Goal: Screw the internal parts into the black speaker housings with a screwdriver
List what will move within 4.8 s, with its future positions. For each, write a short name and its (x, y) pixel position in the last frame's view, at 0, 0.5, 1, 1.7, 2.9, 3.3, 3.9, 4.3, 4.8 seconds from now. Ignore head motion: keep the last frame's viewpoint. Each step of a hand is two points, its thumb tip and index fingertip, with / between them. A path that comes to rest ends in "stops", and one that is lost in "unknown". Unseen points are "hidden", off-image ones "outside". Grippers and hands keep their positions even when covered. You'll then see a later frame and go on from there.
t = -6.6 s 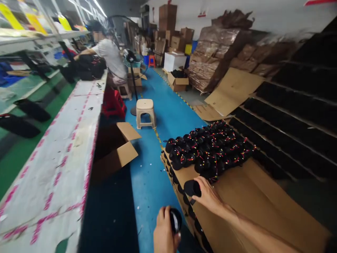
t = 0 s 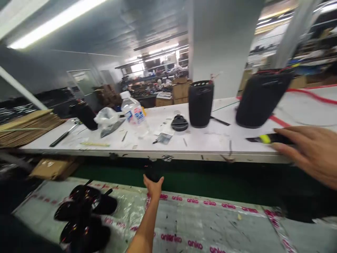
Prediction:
black speaker housing: (154, 171) (176, 187) (211, 214) hidden (207, 218) (199, 239) (206, 229) (213, 245) (214, 247)
yellow and black utility knife: hidden (315, 186) (218, 216) hidden (213, 205) (219, 231) (228, 248) outside outside

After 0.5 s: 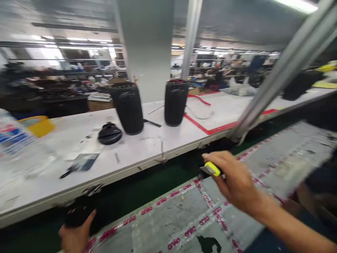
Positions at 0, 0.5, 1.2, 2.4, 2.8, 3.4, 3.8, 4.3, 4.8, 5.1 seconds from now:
black speaker housing: (124, 217) (164, 224) hidden (162, 231) outside (163, 242) (172, 252) stops
yellow and black utility knife: (212, 169) (169, 222) hidden (165, 212) (173, 237) (182, 246) outside outside hidden hidden
right hand: (209, 169)/(199, 158) (170, 245)/(167, 209) unknown

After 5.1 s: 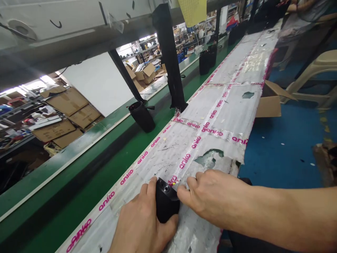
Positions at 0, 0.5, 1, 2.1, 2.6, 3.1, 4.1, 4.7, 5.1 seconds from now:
black speaker housing: (167, 201) (165, 201) (165, 201) (165, 199) (166, 200) (166, 199) (166, 197) (166, 213) (159, 209)
yellow and black utility knife: hidden hidden hidden hidden hidden (236, 175) (228, 169) (200, 186) (188, 198)
left hand: (167, 213)/(157, 180) (166, 211)/(156, 179) (165, 211)/(155, 181) (167, 208)/(155, 182) (167, 209)/(156, 184) (167, 209)/(155, 183) (166, 207)/(154, 181) (170, 229)/(156, 194) (158, 215)/(143, 187)
right hand: (193, 197)/(187, 195) (191, 190)/(181, 189) (190, 188)/(181, 186) (188, 190)/(185, 190) (194, 187)/(185, 189) (192, 195)/(186, 192) (191, 190)/(184, 189) (202, 196)/(193, 190) (191, 206)/(184, 198)

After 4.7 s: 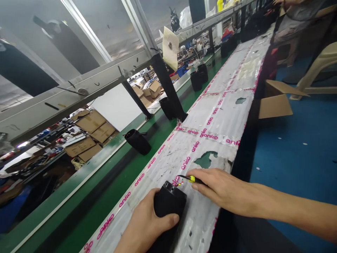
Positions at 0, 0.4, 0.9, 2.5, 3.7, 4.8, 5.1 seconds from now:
black speaker housing: (170, 202) (166, 201) (172, 203) (95, 220) stops
black speaker housing: (138, 142) (138, 142) (138, 142) (142, 155) (179, 209) (173, 195) (173, 196)
yellow and black utility knife: (193, 179) (186, 190) (183, 192) hidden (197, 173) (189, 190) (189, 192)
left hand: (172, 213)/(163, 190) (165, 206)/(152, 184) (172, 213)/(158, 186) (150, 161)/(132, 149) (179, 231)/(168, 190) (174, 207)/(161, 181) (174, 203)/(160, 180)
right hand: (194, 186)/(189, 184) (188, 196)/(184, 192) (185, 197)/(183, 197) unknown

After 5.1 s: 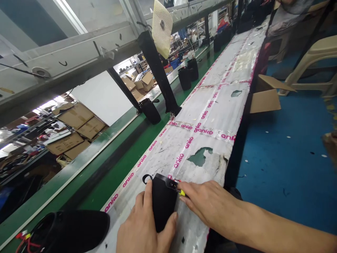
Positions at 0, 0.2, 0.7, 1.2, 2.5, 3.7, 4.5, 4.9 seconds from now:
black speaker housing: (164, 201) (163, 198) (164, 195) (165, 195) (164, 197) (143, 222) (141, 224) (137, 222)
yellow and black utility knife: (182, 193) (185, 192) (182, 194) (182, 194) (212, 195) (162, 210) (161, 214) (158, 216)
left hand: (165, 207)/(150, 181) (168, 200)/(151, 178) (169, 199)/(157, 169) (168, 197)/(155, 171) (171, 193)/(152, 169) (145, 203)/(124, 188) (145, 207)/(118, 193) (145, 210)/(115, 198)
right hand: (183, 198)/(181, 193) (185, 197)/(182, 191) (184, 197)/(183, 193) (185, 198)/(183, 194) (216, 201)/(213, 201) (170, 212)/(162, 209) (173, 219)/(163, 214) (175, 222)/(164, 214)

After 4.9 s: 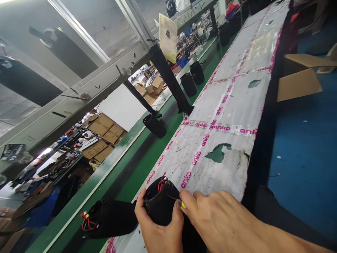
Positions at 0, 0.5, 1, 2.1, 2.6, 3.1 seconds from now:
black speaker housing: (165, 209) (166, 210) (170, 215) (163, 216) (163, 214) (166, 217)
yellow and black utility knife: (183, 205) (185, 206) (191, 207) (180, 208) (180, 208) (197, 202)
left hand: (170, 199)/(144, 189) (162, 194)/(143, 186) (157, 195)/(141, 185) (160, 198)/(140, 191) (165, 200)/(141, 193) (149, 198)/(134, 191)
right hand: (199, 211)/(187, 203) (190, 209)/(185, 207) (192, 212)/(189, 211) (187, 210)/(178, 206) (198, 219)/(186, 213) (199, 207)/(192, 208)

